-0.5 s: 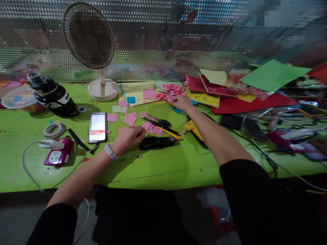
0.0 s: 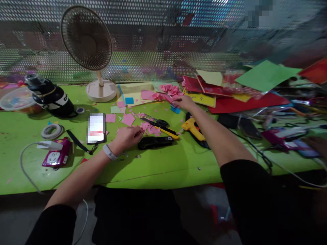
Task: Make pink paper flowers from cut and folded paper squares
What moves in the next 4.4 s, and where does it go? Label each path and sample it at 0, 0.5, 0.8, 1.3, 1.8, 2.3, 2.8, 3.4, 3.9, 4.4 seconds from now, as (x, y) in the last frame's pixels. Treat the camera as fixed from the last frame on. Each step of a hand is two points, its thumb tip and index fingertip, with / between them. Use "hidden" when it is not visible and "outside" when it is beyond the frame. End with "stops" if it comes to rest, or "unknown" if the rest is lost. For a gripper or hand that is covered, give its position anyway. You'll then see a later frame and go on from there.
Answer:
pink paper sheet: (169, 99) (172, 95) (151, 100) (141, 124) (138, 119) (137, 115) (137, 116) (135, 114) (141, 123) (138, 129)
yellow utility knife: (162, 130) (162, 130) (162, 130) (162, 130) (162, 130) (162, 130) (171, 118) (169, 126) (167, 130) (164, 132)
stack of pink paper strips: (166, 96) (169, 99) (172, 102) stops
left hand: (144, 132)/(140, 136) (144, 132)/(140, 136) (139, 117)/(142, 121) (140, 124)/(138, 117) (136, 116)/(133, 112) (134, 117)/(132, 111) (135, 116)/(131, 111) (132, 115)/(129, 109) (139, 120)/(136, 112) (144, 125)/(139, 130)
right hand: (172, 103)/(173, 102) (178, 97)/(176, 100) (164, 113)/(161, 113) (154, 120)/(151, 116) (160, 122)/(160, 119) (165, 129)/(165, 125) (167, 124)/(167, 119) (168, 128)/(161, 126) (164, 133)/(159, 131) (161, 137)/(155, 133)

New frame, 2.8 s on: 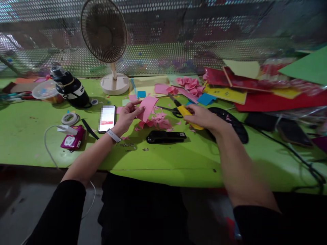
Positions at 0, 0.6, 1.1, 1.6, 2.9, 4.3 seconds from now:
pink paper sheet: (148, 108) (145, 105) (151, 115) (147, 121) (148, 123) (142, 115)
yellow utility knife: (185, 112) (181, 118) (178, 122) (174, 125) (177, 124) (174, 121)
left hand: (145, 108)/(142, 103) (142, 107)/(139, 101) (148, 111)/(147, 104) (154, 116)/(148, 122) (155, 121)/(146, 126) (147, 107)/(146, 113)
right hand: (180, 118)/(181, 113) (180, 121)/(173, 120) (174, 126)/(170, 125) (171, 130)/(165, 126) (175, 128)/(170, 125) (176, 100)/(180, 106)

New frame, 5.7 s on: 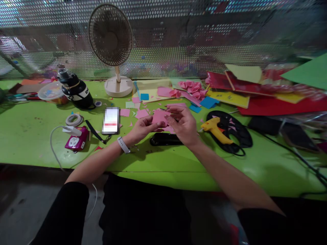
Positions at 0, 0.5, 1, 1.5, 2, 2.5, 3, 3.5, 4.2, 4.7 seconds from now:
pink paper sheet: (160, 118) (161, 119) (163, 118) (162, 117) (161, 115) (159, 116) (162, 114) (161, 117) (152, 110) (148, 111)
yellow utility knife: hidden hidden hidden hidden hidden hidden hidden hidden (174, 120) (177, 113)
left hand: (164, 125)/(163, 123) (165, 125)/(163, 123) (165, 124)/(162, 125) (163, 122)/(161, 124) (162, 120)/(160, 123) (164, 123)/(161, 125) (160, 123)/(156, 125) (161, 120)/(155, 123) (150, 109)/(145, 113) (147, 108)/(144, 113)
right hand: (165, 117)/(168, 112) (166, 115)/(166, 118) (167, 115)/(167, 118) (164, 116)/(168, 121) (161, 119)/(165, 123) (161, 122)/(166, 125) (164, 119)/(170, 123) (156, 124)/(160, 126) (173, 123)/(176, 123) (175, 118)/(176, 115)

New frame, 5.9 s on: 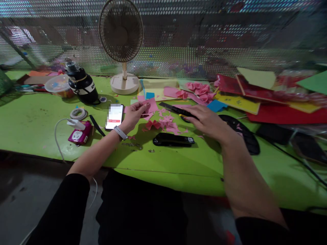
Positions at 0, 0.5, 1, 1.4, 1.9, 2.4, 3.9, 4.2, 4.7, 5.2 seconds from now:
pink paper sheet: (150, 106) (150, 106) (152, 108) (152, 108) (154, 109) (154, 108) (148, 109) (148, 111) (157, 113) (160, 116)
yellow utility knife: (181, 112) (180, 113) (178, 115) (177, 117) (173, 119) (170, 121) hidden hidden hidden hidden
left hand: (150, 104)/(148, 108) (151, 104)/(148, 108) (153, 105)/(149, 110) (154, 104)/(148, 111) (154, 105)/(149, 111) (152, 104)/(148, 111) (153, 105)/(146, 111) (152, 107)/(148, 111) (156, 109)/(154, 114) (160, 111)/(156, 117)
right hand: (186, 117)/(176, 108) (184, 118)/(175, 108) (182, 119)/(172, 111) (181, 121)/(170, 112) (178, 123)/(167, 115) (175, 126)/(164, 120) (168, 111)/(174, 115) (169, 112)/(174, 116) (166, 117)/(161, 111) (165, 122)/(158, 118)

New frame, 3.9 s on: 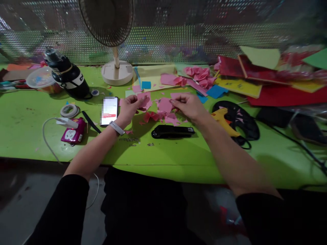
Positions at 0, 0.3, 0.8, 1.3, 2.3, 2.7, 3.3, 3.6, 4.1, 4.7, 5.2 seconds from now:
pink paper sheet: (144, 101) (144, 103) (153, 105) (157, 108) stops
left hand: (148, 96)/(142, 104) (147, 99)/(144, 104) (153, 100)/(150, 107) (156, 103)/(152, 109) (161, 109)/(162, 108) (161, 109)/(161, 110) (160, 109)/(160, 110) (161, 109)/(161, 110) (162, 111)/(156, 116) (162, 108)/(154, 116) (163, 113)/(156, 116)
right hand: (165, 101)/(172, 106) (167, 103)/(172, 107) (163, 109)/(157, 102) (163, 114)/(155, 110) (161, 108)/(163, 109) (161, 108)/(163, 110) (163, 105)/(168, 106) (161, 106)/(168, 111) (158, 111)/(164, 114) (159, 116)/(161, 118) (159, 116)/(162, 118)

